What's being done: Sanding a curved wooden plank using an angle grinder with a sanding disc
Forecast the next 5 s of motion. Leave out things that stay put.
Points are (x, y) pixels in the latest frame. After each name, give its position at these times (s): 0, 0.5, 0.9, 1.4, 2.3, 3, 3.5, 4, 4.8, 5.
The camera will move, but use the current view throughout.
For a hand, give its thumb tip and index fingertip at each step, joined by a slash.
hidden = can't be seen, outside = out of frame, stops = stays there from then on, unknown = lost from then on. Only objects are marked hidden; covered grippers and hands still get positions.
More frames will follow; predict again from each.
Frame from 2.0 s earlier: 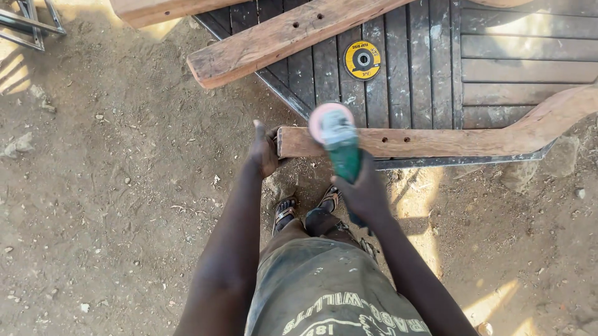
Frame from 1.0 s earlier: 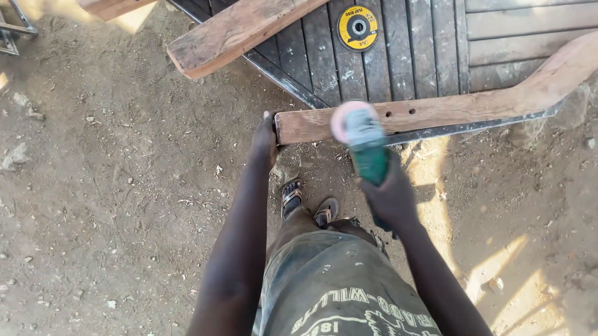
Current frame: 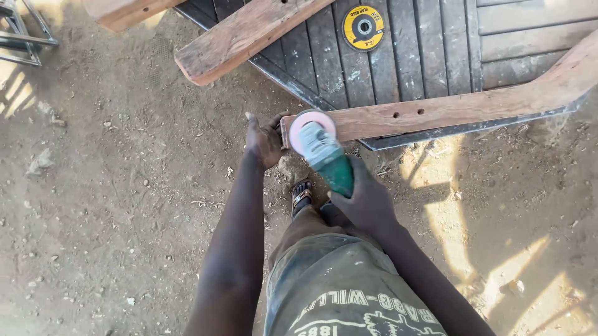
green angle grinder with sanding disc: (331, 164) (379, 157) (364, 149) (445, 156) (420, 144) (511, 132) outside (509, 130) (507, 147) (499, 148)
left hand: (249, 116)/(289, 111) (250, 114)/(289, 109) (283, 106)/(293, 112) (281, 105)/(295, 113) (277, 100)/(291, 112) (287, 108)/(273, 109) (430, 95)/(402, 99) (414, 99)/(401, 102) (372, 103)/(354, 109) (373, 102)/(355, 108)
right hand: (333, 193)/(349, 156) (366, 178)/(395, 153) (357, 178)/(379, 145) (429, 175)/(461, 159) (403, 164)/(434, 143) (502, 149)/(527, 128) outside (518, 156)/(525, 123) (507, 169)/(523, 143) (506, 175)/(517, 145)

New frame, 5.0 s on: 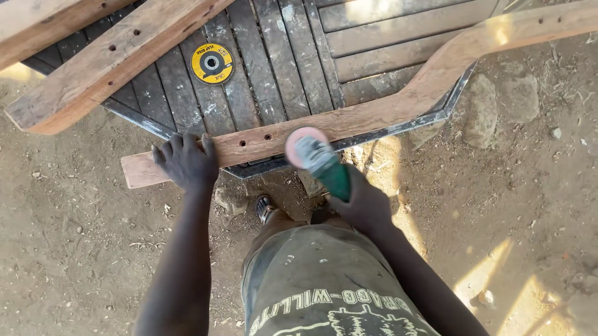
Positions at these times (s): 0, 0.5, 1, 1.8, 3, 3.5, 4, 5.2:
green angle grinder with sanding disc: (325, 170) (418, 155) (256, 175) (181, 183) (422, 124) (522, 64) (464, 121) (458, 101)
left hand: (207, 136)/(196, 143) (206, 137)/(196, 145) (122, 160)/(115, 161) (79, 176)/(123, 154) (289, 115)/(277, 114) (325, 104)/(315, 115) stops
right hand: (329, 197)/(348, 165) (403, 169)/(431, 158) (259, 199)/(273, 162) (193, 208)/(199, 169) (419, 147)/(433, 130) (512, 84)/(527, 73) (472, 143)/(479, 119) (468, 122)/(471, 94)

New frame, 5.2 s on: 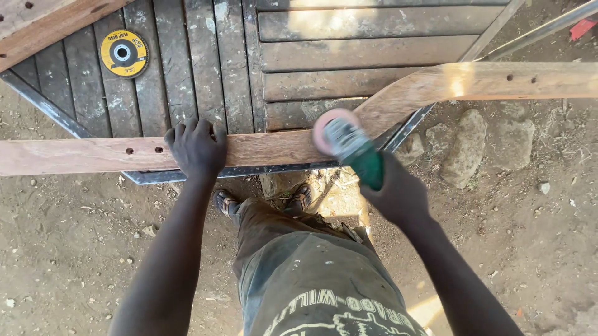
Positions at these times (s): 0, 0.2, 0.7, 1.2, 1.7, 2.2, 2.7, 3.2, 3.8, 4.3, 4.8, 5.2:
green angle grinder with sanding disc: (359, 157) (354, 159) (532, 108) (409, 138) (523, 128) (394, 167) (475, 121) (386, 147) (428, 146) (369, 144) (394, 171) (397, 170)
left hand: (219, 125)/(210, 134) (217, 125)/(209, 133) (219, 129)/(211, 135) (218, 132)/(211, 132) (217, 131)/(211, 135) (217, 128)/(209, 133) (215, 130)/(210, 136) (212, 129)/(206, 133) (408, 194)/(393, 206) (369, 203)/(362, 203) (372, 237)/(369, 198) (27, 220)/(108, 203)
right hand: (359, 185)/(379, 152) (356, 185)/(372, 152) (513, 116)/(539, 121) (407, 165)/(428, 134) (505, 142)/(527, 139) (394, 198)/(414, 165) (457, 139)/(487, 129) (383, 176)/(404, 149) (424, 151)/(417, 152) (330, 187)/(338, 202) outside (223, 261)/(247, 260)

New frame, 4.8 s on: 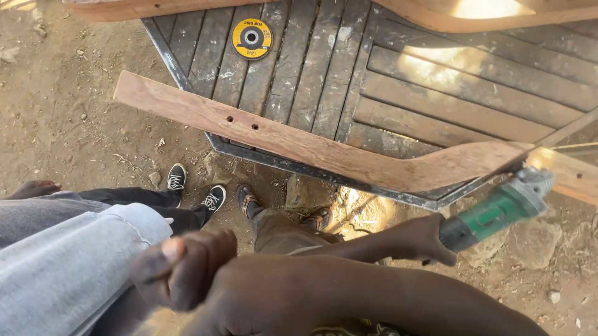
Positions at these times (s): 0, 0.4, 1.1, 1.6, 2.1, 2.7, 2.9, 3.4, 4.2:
green angle grinder with sanding disc: (491, 213) (496, 213) (450, 205) (479, 201) (480, 195) (559, 200) (515, 185) (522, 180) (502, 200)
left hand: (454, 266)/(449, 231) (167, 140)/(213, 152) (407, 236)/(394, 220) (324, 131)/(314, 127) (325, 134)/(316, 131) stops
right hand: (181, 330)/(225, 315) (344, 234)/(361, 242) (424, 218)/(438, 215) (456, 221)/(485, 217) (459, 220)/(489, 211) (536, 210)/(564, 216) (487, 201)/(517, 203) (501, 204)/(532, 197) (493, 228)/(516, 213)

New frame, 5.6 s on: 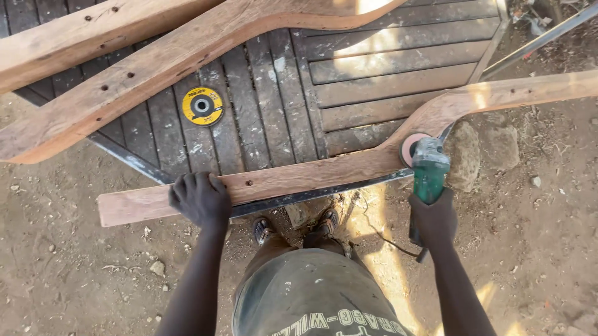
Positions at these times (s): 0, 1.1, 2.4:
green angle grinder with sanding disc: (428, 181) (453, 242) (368, 181)
curved wooden plank: (414, 131) (414, 131) (300, 171)
left hand: (212, 177)/(208, 178) (296, 182)/(278, 170) (232, 214)/(222, 176)
right hand: (411, 198)/(437, 190) (439, 245)/(441, 248) (353, 199)/(375, 190)

